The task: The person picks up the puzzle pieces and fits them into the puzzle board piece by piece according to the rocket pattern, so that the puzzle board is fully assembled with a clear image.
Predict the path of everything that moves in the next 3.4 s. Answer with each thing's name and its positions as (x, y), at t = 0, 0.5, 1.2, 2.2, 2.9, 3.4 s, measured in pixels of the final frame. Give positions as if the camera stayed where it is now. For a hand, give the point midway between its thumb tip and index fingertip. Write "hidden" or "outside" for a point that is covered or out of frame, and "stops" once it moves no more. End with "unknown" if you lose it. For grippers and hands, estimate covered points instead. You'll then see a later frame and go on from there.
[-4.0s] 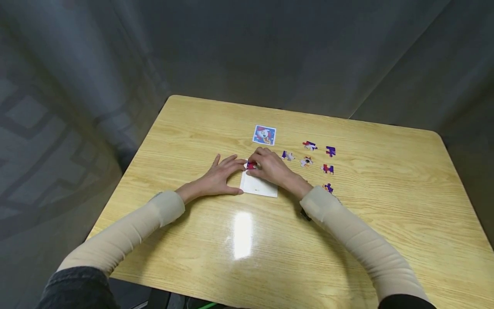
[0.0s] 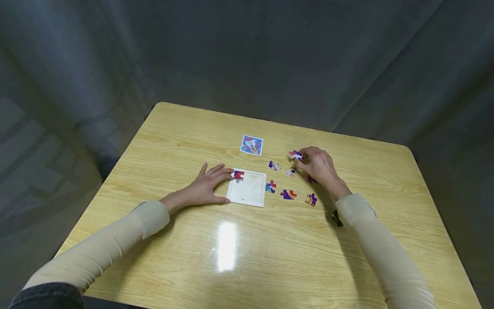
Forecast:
red, white and purple edge puzzle piece: (296, 155) (294, 156) (285, 159) (268, 168) (256, 175) (250, 176)
right hand: (302, 157) (299, 158) (291, 161) (272, 170) (260, 177) (254, 178)

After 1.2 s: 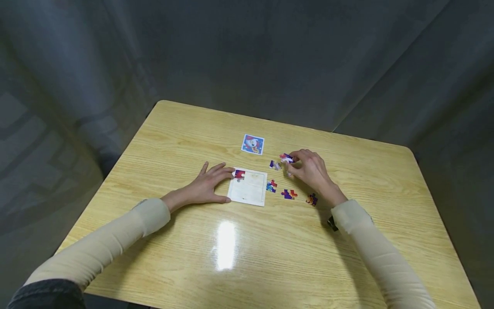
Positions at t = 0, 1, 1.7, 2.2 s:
red, white and purple edge puzzle piece: (286, 159) (269, 168) (257, 174) (251, 175)
right hand: (292, 161) (273, 170) (261, 176) (255, 177)

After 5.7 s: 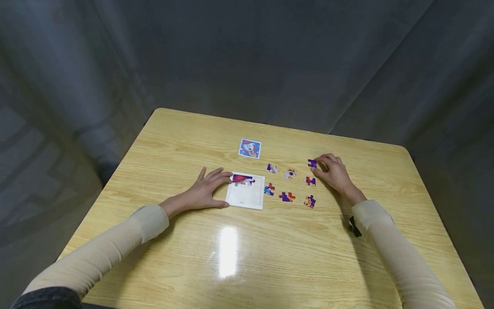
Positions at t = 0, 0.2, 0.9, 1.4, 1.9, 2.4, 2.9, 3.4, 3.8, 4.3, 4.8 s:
purple corner puzzle piece: (313, 164) (313, 163) (311, 163) (307, 163) (302, 167) (288, 173) (280, 175) (271, 178) (262, 180) (257, 181) (257, 181)
right hand: (318, 165) (318, 166) (317, 164) (313, 165) (307, 170) (293, 175) (285, 177) (275, 180) (264, 182) (260, 183) (260, 184)

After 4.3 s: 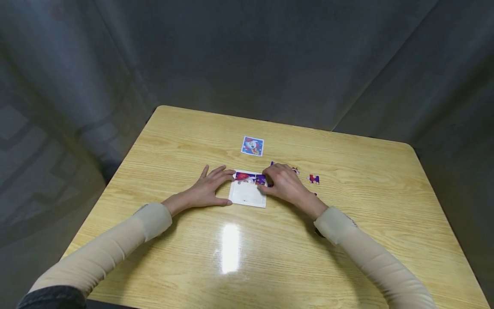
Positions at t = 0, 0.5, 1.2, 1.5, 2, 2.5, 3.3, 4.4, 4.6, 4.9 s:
right hand: (263, 182) (262, 182) (262, 183) (261, 184) (281, 167) (281, 168) (281, 167) (281, 168) (278, 169) (272, 170)

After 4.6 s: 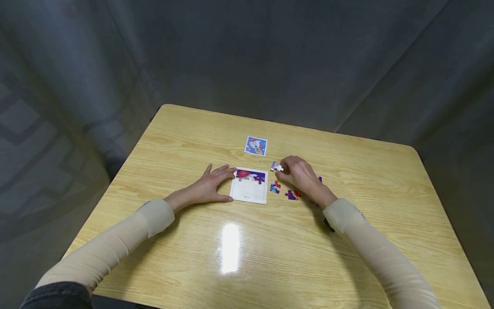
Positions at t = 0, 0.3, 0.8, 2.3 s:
purple and white edge puzzle piece: (277, 167) (270, 168) (259, 174) (240, 179)
right hand: (282, 169) (275, 170) (262, 176) (244, 183)

